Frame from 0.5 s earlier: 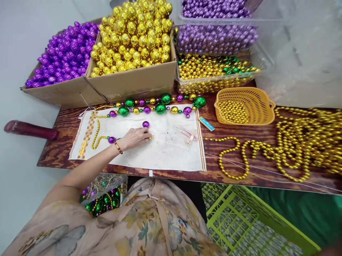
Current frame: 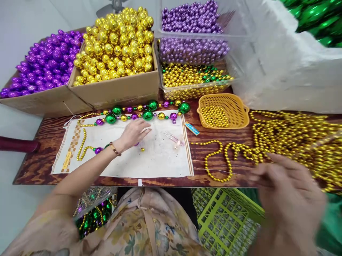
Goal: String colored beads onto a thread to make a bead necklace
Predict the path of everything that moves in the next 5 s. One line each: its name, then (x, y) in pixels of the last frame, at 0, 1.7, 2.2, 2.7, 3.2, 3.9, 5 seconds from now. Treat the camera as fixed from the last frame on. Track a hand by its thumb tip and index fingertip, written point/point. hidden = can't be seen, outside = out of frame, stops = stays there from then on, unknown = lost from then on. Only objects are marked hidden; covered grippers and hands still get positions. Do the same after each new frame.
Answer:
large green bead: hidden hidden hidden outside (251, 85) (170, 132) (179, 147)
large green bead: hidden hidden hidden outside (232, 114) (215, 113) (215, 113)
large green bead: hidden hidden hidden outside (227, 102) (227, 106) (227, 106)
long beading needle with thread: hidden hidden hidden hidden (201, 166) (187, 156) hidden
left hand: (152, 130)/(152, 128) (333, 25)/outside (328, 40)/(306, 26) outside/(340, 40) (234, 120)/(232, 111) (162, 124)/(173, 126) (177, 156)/(179, 140)

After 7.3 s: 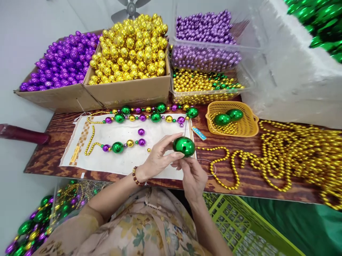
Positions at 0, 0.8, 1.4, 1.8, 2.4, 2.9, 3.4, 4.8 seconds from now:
large green bead: (184, 147) (191, 161) (194, 156) (187, 155) (185, 155) (179, 147) (184, 152) (168, 154)
small light purple bead: (181, 125) (181, 125) (177, 126) (174, 127) (173, 128) (179, 136) (184, 143) hidden
long beading needle with thread: (185, 159) (194, 172) (192, 166) (189, 166) (187, 167) (179, 157) (183, 145) hidden
left hand: (183, 156)/(184, 136) (174, 129)/(177, 129) (183, 125)/(180, 125) (174, 125)/(177, 123) (172, 125)/(175, 125) (181, 134)/(182, 133) (184, 140)/(187, 139) (178, 141)/(179, 145)
right hand: (181, 160)/(178, 160) (190, 168)/(187, 172) (194, 169)/(191, 169) (191, 169)/(188, 168) (190, 170)/(186, 169) (179, 161)/(178, 159) (182, 160)/(180, 164) (176, 163)/(173, 162)

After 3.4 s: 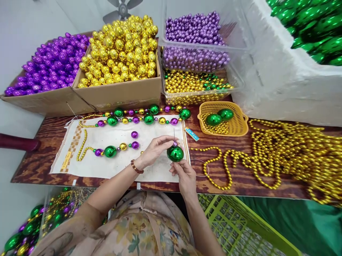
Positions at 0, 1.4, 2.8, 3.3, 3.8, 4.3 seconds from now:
large green bead: (175, 154) (158, 157) hidden (136, 171) stops
small light purple bead: (175, 144) hidden hidden (152, 157) stops
long beading needle with thread: (175, 146) hidden hidden hidden hidden (202, 149)
left hand: (175, 142)/(178, 141) (168, 143)/(170, 146) (154, 153)/(153, 152) (139, 59)/(135, 54) (143, 61)/(140, 54) (147, 60)/(147, 52)
right hand: (174, 162)/(173, 165) (168, 165)/(166, 163) unknown

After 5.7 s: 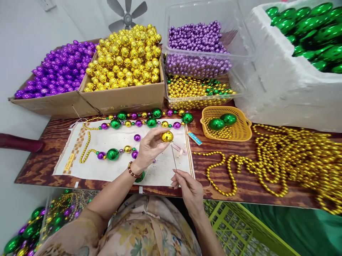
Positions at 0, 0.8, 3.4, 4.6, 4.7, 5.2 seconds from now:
large gold bead: (167, 137) (169, 140) (299, 193) (194, 166) (194, 164) (185, 167)
small green bead: hidden hidden hidden hidden (219, 90) (174, 133)
long beading needle with thread: (174, 158) (173, 157) hidden (193, 156) (192, 155) (182, 157)
left hand: (169, 143)/(168, 130) (170, 143)/(170, 133) (163, 157)/(161, 158) (216, 89)/(219, 88) (217, 93)/(219, 93) (174, 130)/(178, 131)
right hand: (177, 175)/(172, 171) (174, 170)/(170, 168) (272, 192)/(270, 189) (196, 173)/(193, 176) (195, 173)/(192, 175) (189, 178)/(186, 179)

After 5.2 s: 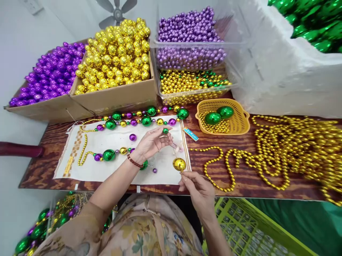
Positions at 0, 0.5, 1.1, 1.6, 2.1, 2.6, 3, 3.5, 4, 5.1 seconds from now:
large gold bead: (179, 164) (176, 163) (173, 160) (171, 160) (173, 160) (173, 163) (170, 165) (170, 163) (169, 163) (167, 155)
small green bead: (166, 131) (163, 134) (170, 152) (169, 153) (171, 153) (172, 155) (167, 157) (168, 155) (168, 156) (166, 147)
large purple bead: (133, 137) (133, 137) (132, 137) (144, 134) (160, 137) (158, 136) (155, 130) (159, 137) (159, 140) (161, 137)
long beading needle with thread: (176, 154) (172, 152) (169, 147) (167, 147) (170, 147) (170, 149) (165, 151) (166, 149) (167, 151) (164, 144)
left hand: (165, 127)/(170, 128) (164, 132)/(168, 128) (134, 136)/(132, 132) (142, 130)/(147, 128) (163, 141)/(162, 128) (160, 142)/(161, 130) (155, 132)/(155, 123) (160, 140)/(160, 129) (159, 145)/(160, 132) (158, 140)/(159, 129)
right hand: (183, 176)/(180, 177) (180, 174)/(178, 176) (174, 168)/(174, 169) (173, 169)/(172, 169) (174, 170)/(173, 170) (175, 171)/(173, 172) (172, 173)/(170, 174) (172, 170)/(169, 172) (171, 170)/(168, 173) (168, 164)/(164, 166)

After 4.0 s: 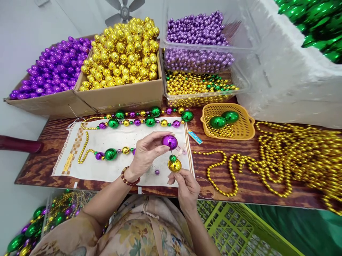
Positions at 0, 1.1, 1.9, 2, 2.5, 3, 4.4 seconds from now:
large gold bead: (174, 166) (173, 157) (195, 161) (195, 161) (198, 160) (187, 157) (172, 159)
small green bead: (173, 159) (171, 149) (194, 155) (194, 156) (196, 153) (183, 149) (173, 150)
large purple bead: (170, 142) (169, 139) (196, 146) (196, 147) (197, 142) (180, 138) (177, 142)
small gold bead: hidden hidden hidden hidden (204, 79) (179, 118) hidden
long beading needle with thread: (172, 153) (170, 146) (193, 150) (193, 151) (195, 147) (181, 140) (178, 137)
left hand: (168, 147)/(169, 133) (168, 142)/(168, 130) (197, 89)/(199, 88) (195, 84)/(200, 85) (205, 76)/(205, 79) (180, 114)/(179, 114) (184, 131)/(185, 132)
right hand: (176, 173)/(173, 176) (173, 166)/(169, 168) (196, 164)/(192, 167) (198, 165)/(193, 170) (201, 165)/(197, 170) (191, 165)/(187, 172) (177, 160)/(176, 163)

